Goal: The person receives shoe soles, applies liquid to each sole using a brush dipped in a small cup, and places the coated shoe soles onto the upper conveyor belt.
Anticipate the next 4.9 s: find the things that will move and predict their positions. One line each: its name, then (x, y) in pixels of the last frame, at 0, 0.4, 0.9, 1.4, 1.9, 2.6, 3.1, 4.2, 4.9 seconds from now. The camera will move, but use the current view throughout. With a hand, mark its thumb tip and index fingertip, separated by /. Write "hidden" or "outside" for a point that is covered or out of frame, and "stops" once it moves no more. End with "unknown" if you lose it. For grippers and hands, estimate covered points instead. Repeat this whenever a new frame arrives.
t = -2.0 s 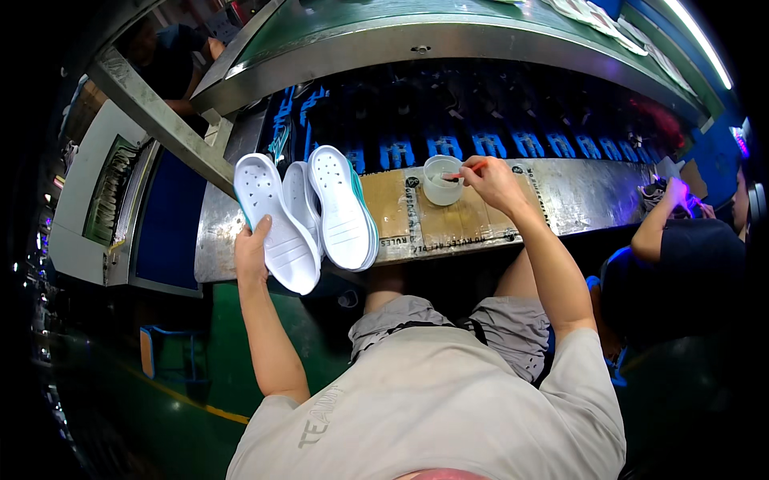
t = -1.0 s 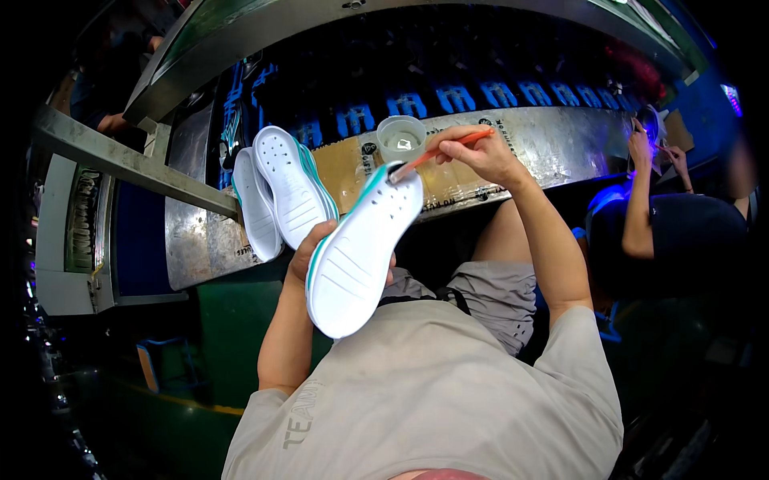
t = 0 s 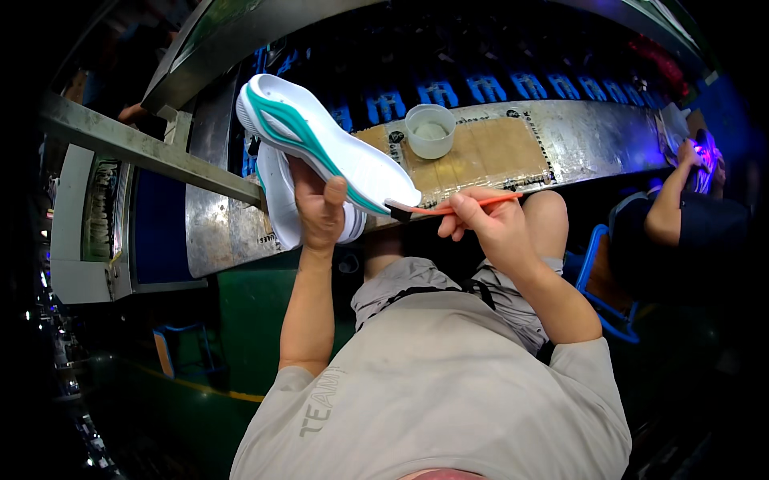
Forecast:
orange-handled brush: (454, 206) (448, 165) (501, 152) (505, 172) (495, 176) (451, 119) (449, 130) (439, 199) (443, 163)
white and teal shoe sole: (327, 150) (375, 154) (373, 191) hidden hidden hidden hidden hidden hidden
white and teal shoe sole: (350, 223) (350, 223) (350, 223) (350, 223) (322, 174) (297, 192) (316, 184) (346, 222) (373, 187)
left hand: (341, 181)/(309, 132) (382, 194)/(347, 130) (353, 214)/(359, 183) outside (311, 185)/(292, 186) (269, 206)/(304, 183) (300, 193)/(344, 166) (389, 201)/(351, 145) (407, 223)/(394, 184)
right hand: (452, 201)/(439, 214) (462, 151)/(436, 163) (517, 148)/(499, 149) (518, 170)/(504, 171) (510, 173)/(495, 174) (446, 116)/(450, 119) (449, 126)/(440, 127) (441, 190)/(428, 201) (460, 138)/(430, 164)

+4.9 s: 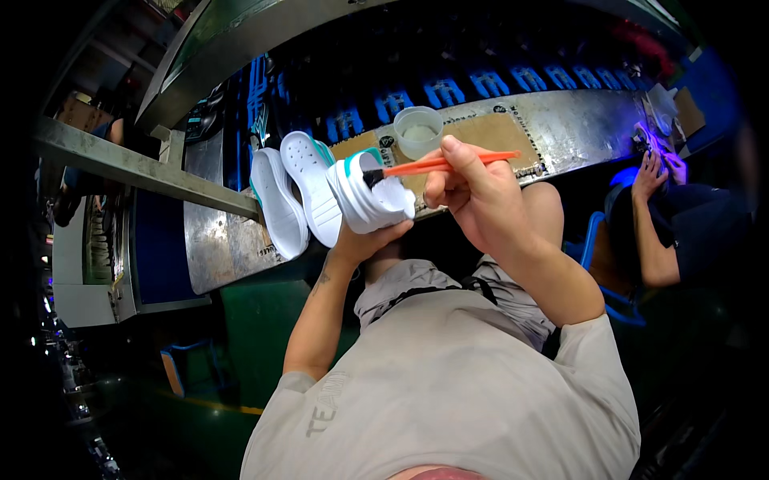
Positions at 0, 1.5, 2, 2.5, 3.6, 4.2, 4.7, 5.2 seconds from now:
orange-handled brush: (440, 164) (511, 160) (505, 162) (487, 153) (464, 116) (440, 138) (446, 206) (432, 179)
white and teal shoe sole: (370, 192) (317, 115) (273, 9) outside hidden hidden hidden hidden
white and teal shoe sole: (278, 203) (278, 203) (278, 203) (270, 203) (366, 228) (363, 222) (302, 165) (335, 153)
left hand: (407, 226)/(391, 187) (226, 113)/(347, 97) (259, 108)/(249, 107) (269, 200)/(244, 202) (330, 211)/(383, 197) (325, 210)/(389, 200) (275, 183)/(287, 141) (357, 197)/(315, 137)
right hand: (455, 139)/(427, 167) (524, 159)/(512, 159) (519, 160)/(507, 160) (494, 149)/(484, 148) (460, 120)/(451, 117) (437, 141)/(430, 139) (440, 208)/(436, 207) (437, 162)/(416, 184)

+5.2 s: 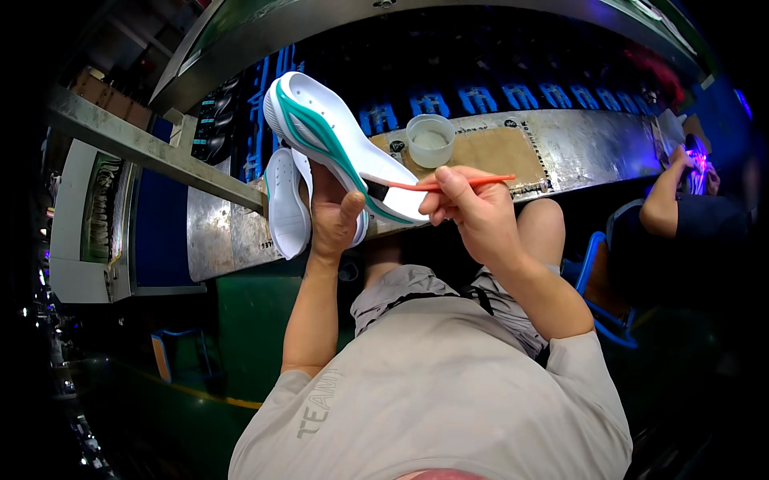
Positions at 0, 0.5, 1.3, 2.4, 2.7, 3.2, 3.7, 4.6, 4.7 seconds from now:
orange-handled brush: (439, 186) (484, 160) (505, 174) (489, 152) (447, 126) (460, 123) (431, 161) (456, 217) (457, 222)
white and teal shoe sole: (346, 152) (360, 183) (369, 177) hidden hidden hidden hidden hidden hidden
white and teal shoe sole: (305, 172) (305, 172) (305, 172) (328, 187) (319, 205) (334, 190) (363, 182) (363, 216) (363, 212)
left hand: (364, 198)/(327, 136) (319, 201)/(335, 183) (312, 213)/(320, 171) (320, 201)/(312, 204) (286, 217)/(326, 193) (316, 219)/(342, 179) (359, 221)/(374, 167) (365, 150)/(380, 145) (361, 150)/(384, 149)
right hand: (444, 170)/(422, 190) (500, 152)/(482, 156) (521, 170)/(506, 170) (493, 149)/(483, 148) (441, 129)/(449, 132) (456, 124)/(455, 120) (438, 165)/(427, 159) (454, 214)/(442, 216) (454, 219)/(443, 220)

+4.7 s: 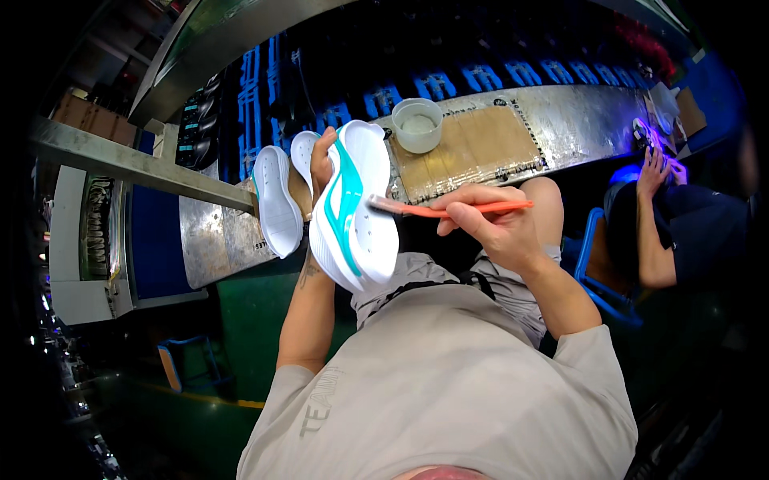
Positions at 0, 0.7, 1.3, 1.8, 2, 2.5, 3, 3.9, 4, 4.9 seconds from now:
orange-handled brush: (452, 210) (444, 163) (460, 131) (471, 138) (468, 144) (511, 152) (510, 157) (436, 104) (448, 98) (440, 174)
white and teal shoe sole: (354, 206) (370, 200) (351, 225) (360, 226) (360, 218) (364, 138) hidden hidden hidden hidden
white and teal shoe sole: (304, 160) (304, 160) (304, 160) (304, 160) (304, 160) (304, 160) (304, 160) (331, 211) (330, 205) (280, 169)
left hand: (348, 143)/(371, 140) (391, 184)/(372, 156) (307, 234)/(359, 217) (303, 228)/(371, 221) (311, 225)/(367, 215) (296, 128)/(388, 122) (295, 6)/outside (309, 225)/(349, 201) (313, 219)/(347, 193) (336, 213)/(320, 151)
right hand: (449, 208)/(437, 208) (451, 142)/(426, 176) (461, 136)/(447, 131) (472, 146)/(463, 138) (464, 149)/(455, 145) (525, 152)/(512, 149) (522, 155)/(509, 152) (433, 104)/(436, 107) (442, 101)/(442, 101) (437, 177)/(429, 175)

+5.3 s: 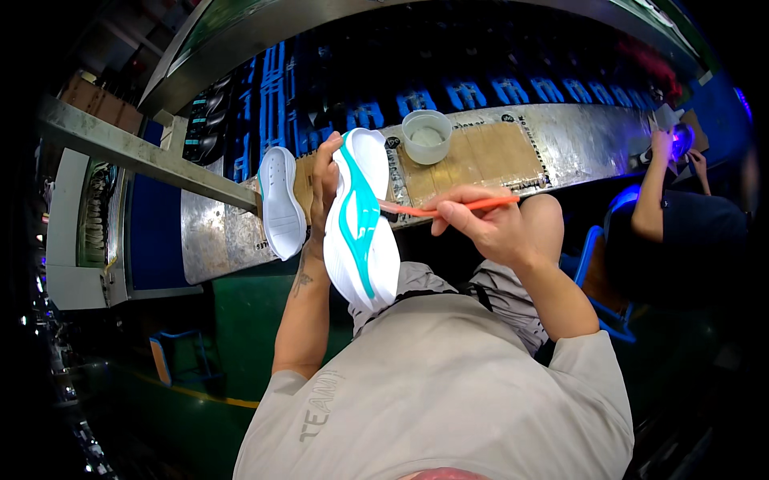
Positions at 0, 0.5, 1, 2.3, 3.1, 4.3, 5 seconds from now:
orange-handled brush: (448, 209) (440, 217) (464, 160) (507, 168) (505, 166) (458, 113) (436, 132)
white and teal shoe sole: (361, 221) (363, 199) (368, 233) (360, 201) hidden hidden hidden
white and teal shoe sole: (281, 203) (281, 203) (281, 203) (281, 203) (281, 200) (330, 218) (355, 236)
left hand: (381, 184)/(343, 142) (402, 188)/(376, 148) (324, 236)/(374, 221) (309, 202)/(380, 195) (269, 160)/(252, 161) (285, 227)/(341, 199) (302, 220)/(377, 220)
right hand: (440, 208)/(429, 212) (438, 201)/(413, 222) (464, 163)/(451, 151) (518, 167)/(505, 165) (516, 166)/(503, 163) (454, 117)/(452, 116) (433, 135)/(425, 136)

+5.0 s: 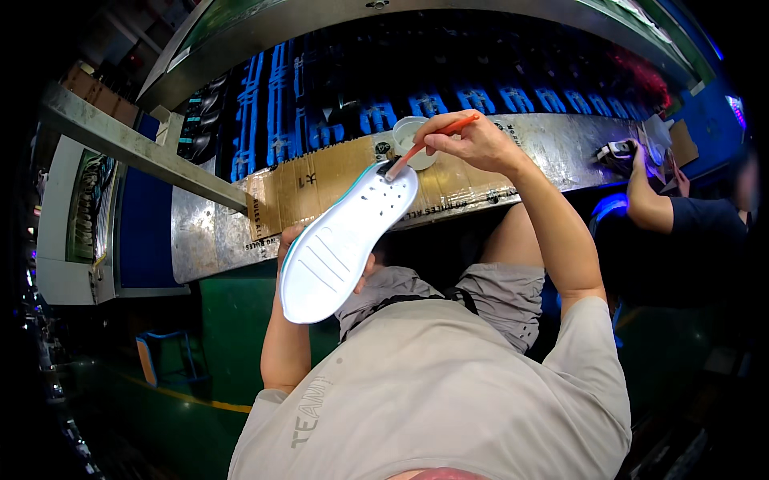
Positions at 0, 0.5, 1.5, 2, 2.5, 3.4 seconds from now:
orange-handled brush: (430, 139) (423, 178) (419, 207) (413, 194) (457, 159) (485, 171)
white and teal shoe sole: (347, 241) (353, 195) (284, 168) (300, 158) (297, 202) outside
left hand: (295, 224)/(370, 226) (315, 218)/(351, 175) (354, 234)/(316, 153) (356, 235)/(329, 157) (280, 224)/(296, 208) outside/(208, 5)
right hand: (427, 142)/(419, 143) (422, 181)/(413, 178) (426, 192)/(409, 206) (424, 177)/(405, 196) (467, 154)/(452, 157) (496, 169)/(485, 169)

